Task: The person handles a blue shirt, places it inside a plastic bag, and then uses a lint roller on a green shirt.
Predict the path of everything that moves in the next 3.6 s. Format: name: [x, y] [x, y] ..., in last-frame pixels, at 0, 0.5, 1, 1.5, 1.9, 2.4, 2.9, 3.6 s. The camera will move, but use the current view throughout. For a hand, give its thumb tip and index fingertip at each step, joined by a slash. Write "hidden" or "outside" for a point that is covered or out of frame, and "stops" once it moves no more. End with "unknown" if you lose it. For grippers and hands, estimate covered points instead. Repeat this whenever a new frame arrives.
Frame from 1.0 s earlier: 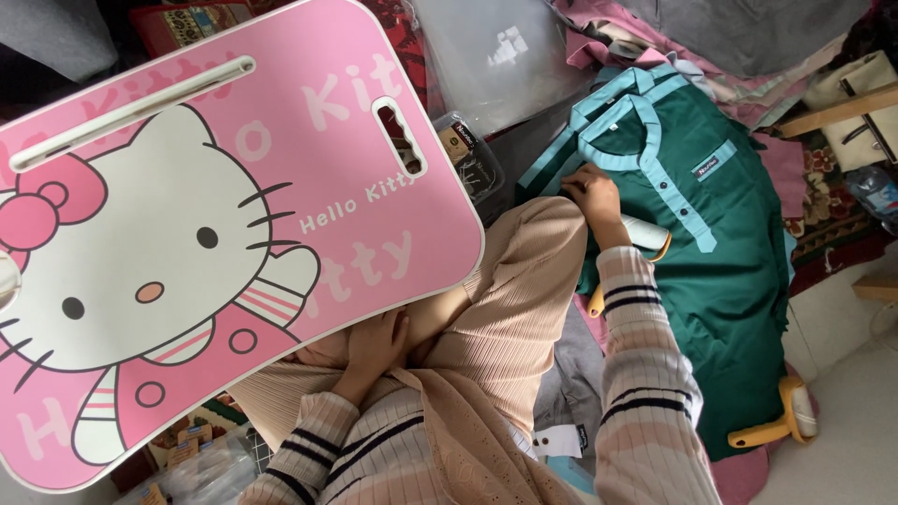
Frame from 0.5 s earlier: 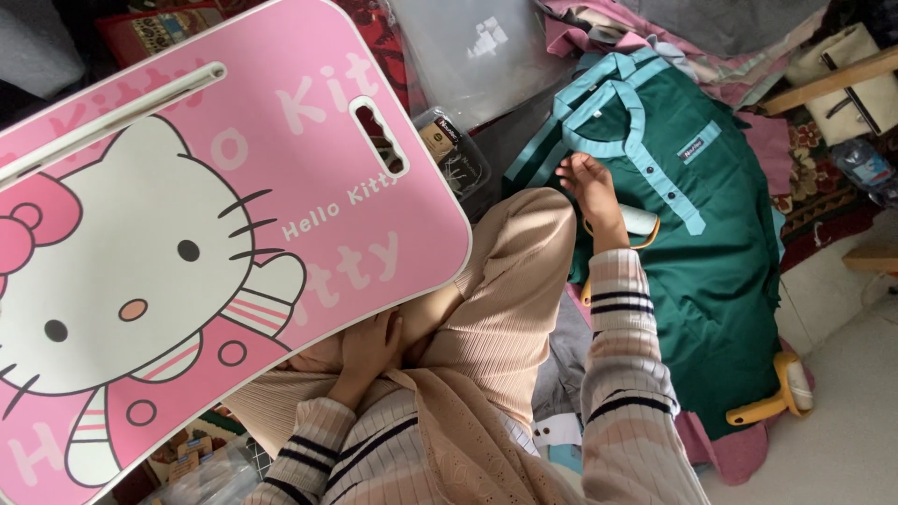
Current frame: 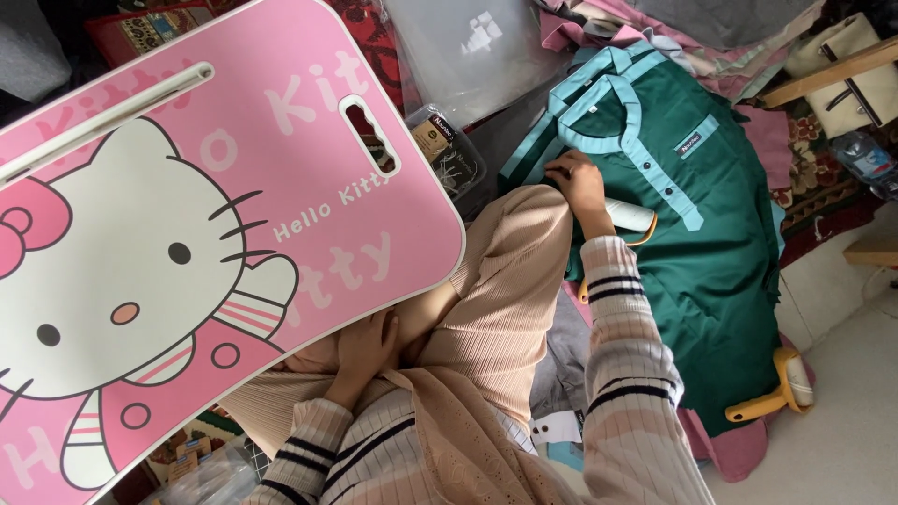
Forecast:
green shirt with light blue trim: [697, 241] [697, 241] [697, 241] [697, 241] [697, 241] [697, 241] [697, 241] [674, 241]
lint roller with yellow handle: [630, 226] [630, 226] [630, 226] [630, 226] [630, 226] [630, 226] [630, 226] [600, 337]
left hand: [398, 317]/[390, 306] [396, 317]/[389, 306] [398, 316]/[386, 312] [389, 316]/[384, 303] [384, 309]/[379, 300] [390, 312]/[384, 308] [463, 311]/[473, 295] [557, 181]/[529, 159]
right hand: [545, 169]/[544, 165] [543, 162]/[549, 162] [560, 98]/[553, 105] outside outside outside outside [581, 359]/[592, 339]

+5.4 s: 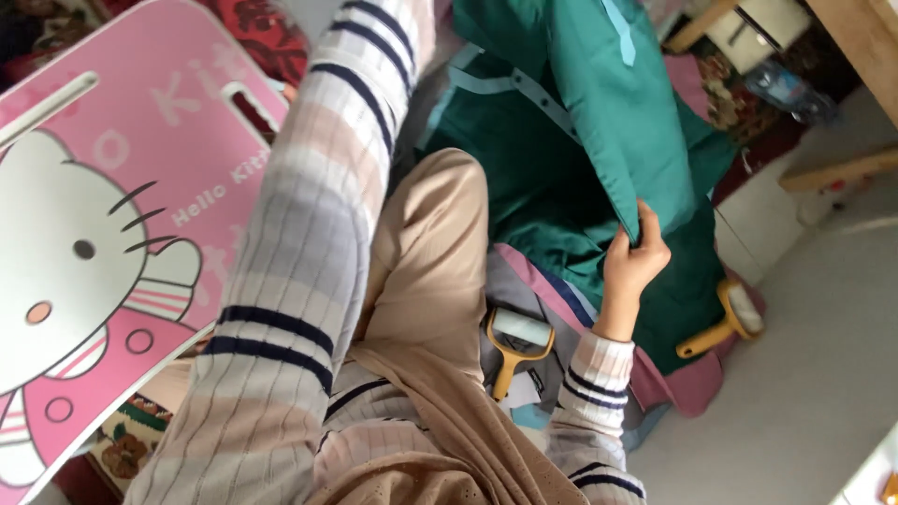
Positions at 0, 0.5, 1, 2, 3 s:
green shirt with light blue trim: [610, 98] [209, 47] [23, 246] [90, 260] [90, 260]
lint roller with yellow handle: [516, 344] [516, 344] [516, 344] [516, 344] [551, 297]
right hand: [629, 223]/[633, 204] [314, 117]/[291, 104] [275, 224]/[209, 236] [383, 198]/[383, 149] [551, 317]/[569, 319]

